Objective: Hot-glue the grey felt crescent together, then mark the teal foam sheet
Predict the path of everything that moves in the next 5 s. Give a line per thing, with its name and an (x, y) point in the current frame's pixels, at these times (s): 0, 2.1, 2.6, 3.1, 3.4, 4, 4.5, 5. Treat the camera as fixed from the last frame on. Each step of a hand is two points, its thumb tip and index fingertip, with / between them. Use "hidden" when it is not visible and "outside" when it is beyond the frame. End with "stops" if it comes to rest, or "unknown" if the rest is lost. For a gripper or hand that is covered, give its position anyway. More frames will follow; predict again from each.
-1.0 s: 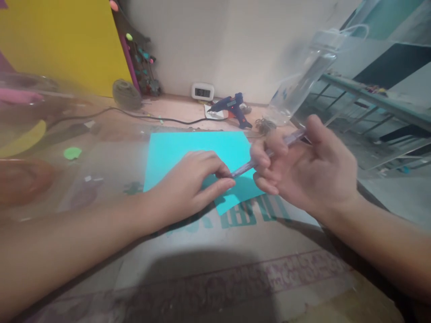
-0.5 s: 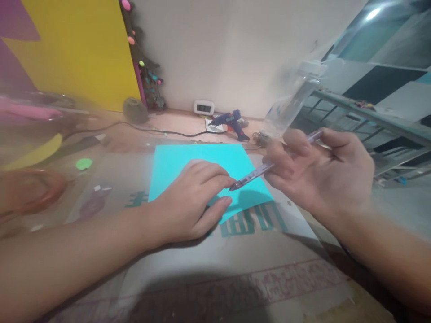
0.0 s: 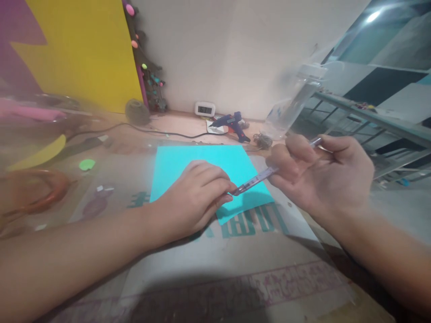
purple mechanical pencil: (276, 168) (233, 190) (233, 192) (230, 193) (228, 191) (263, 191) (264, 204) (241, 179)
right hand: (323, 127)/(325, 161) (246, 165)/(231, 168) (245, 166)/(230, 171) (246, 164)/(229, 188) (247, 167)/(228, 185) (230, 192)/(227, 197) (220, 224)/(224, 218) (263, 151)/(239, 177)

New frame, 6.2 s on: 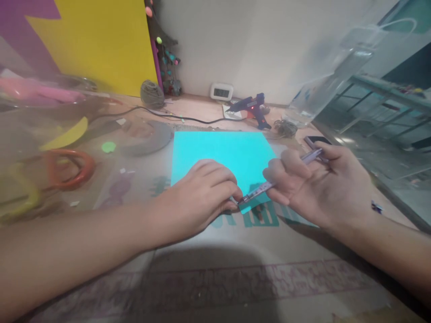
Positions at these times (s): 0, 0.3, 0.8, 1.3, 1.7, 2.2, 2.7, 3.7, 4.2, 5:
purple mechanical pencil: (279, 179) (280, 178) (279, 178) (278, 178) (278, 179) (285, 181) (292, 182) (269, 167) stops
left hand: (239, 208)/(239, 202) (239, 208)/(237, 203) (238, 207)/(237, 203) (239, 207)/(237, 202) (238, 207)/(237, 204) (243, 209)/(239, 200) (243, 204)/(237, 194) (232, 194)/(230, 188) (231, 190)/(233, 185) (230, 191)/(231, 189)

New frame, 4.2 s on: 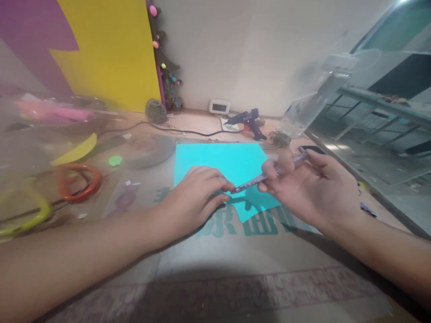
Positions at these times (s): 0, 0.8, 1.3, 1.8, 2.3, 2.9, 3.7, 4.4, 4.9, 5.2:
purple mechanical pencil: (268, 175) (268, 177) (268, 175) (281, 177) (274, 185) (289, 179) (292, 185) (291, 184) (288, 186) (285, 186)
left hand: (231, 199)/(233, 194) (230, 200)/(231, 198) (235, 204)/(232, 198) (232, 200)/(231, 194) (236, 206)/(237, 199) (227, 198)/(234, 196) (225, 198)/(229, 181) stops
right hand: (307, 149)/(301, 169) (304, 150)/(301, 171) (305, 144)/(291, 170) (277, 161)/(256, 183) (271, 169)/(249, 191) (263, 180)/(262, 187) (247, 186)/(263, 190) (249, 185)/(264, 191) (244, 186)/(259, 191) (242, 189)/(258, 193)

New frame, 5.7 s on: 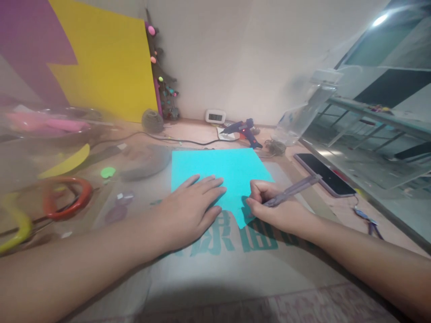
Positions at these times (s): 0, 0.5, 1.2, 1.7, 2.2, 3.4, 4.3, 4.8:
purple mechanical pencil: (286, 195) (290, 190) (291, 198) (294, 202) (275, 216) (250, 218) (262, 229) (250, 225)
teal foam sheet: (221, 179) (221, 179) (221, 179) (221, 179) (221, 179) (213, 172) stops
left hand: (220, 209)/(227, 192) (221, 209)/(227, 193) (220, 210)/(227, 194) (136, 148)/(146, 152) (128, 146)/(138, 144) (214, 193)/(226, 179) stops
right hand: (248, 200)/(263, 205) (248, 192)/(264, 198) (248, 190)/(250, 197) (248, 189)/(246, 195) (247, 190)/(239, 183) (241, 201)/(229, 204) (232, 210)/(227, 215) (231, 204)/(224, 209)

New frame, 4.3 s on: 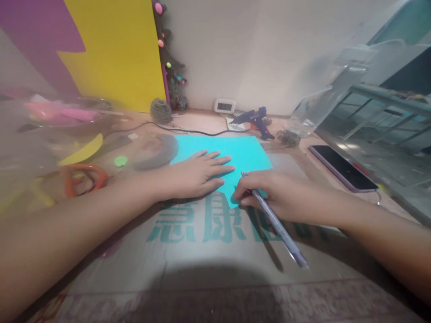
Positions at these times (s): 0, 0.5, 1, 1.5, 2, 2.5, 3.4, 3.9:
purple mechanical pencil: (273, 220) (260, 216) (253, 211) (255, 211) (271, 215) (253, 208) (260, 211) (272, 220)
right hand: (242, 201)/(236, 205) (241, 195)/(234, 199) (239, 190)/(231, 194) (237, 192)/(232, 196) (241, 196)/(237, 200) (240, 184)/(231, 190) (239, 194)/(234, 200) (237, 202)/(237, 204)

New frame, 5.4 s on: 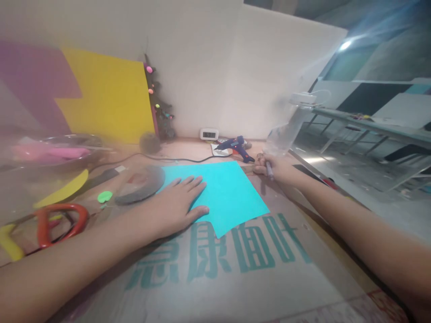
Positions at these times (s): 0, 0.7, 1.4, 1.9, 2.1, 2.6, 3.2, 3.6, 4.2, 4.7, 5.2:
purple mechanical pencil: (269, 167) (277, 194) (264, 198) (263, 198) (261, 198) (258, 201) (259, 196) (264, 191) (260, 195) (261, 195) (264, 194)
left hand: (209, 209)/(207, 184) (191, 185)/(187, 168) (209, 206)/(211, 188) stops
right hand: (253, 168)/(263, 168) (228, 196)/(229, 197) (227, 205)/(240, 207) (228, 205)/(240, 208) (229, 206)/(240, 209) (220, 207)/(235, 209) (228, 211)/(241, 211) (230, 201)/(243, 206) (226, 205)/(240, 206) (228, 203)/(240, 204) (232, 206)/(244, 208)

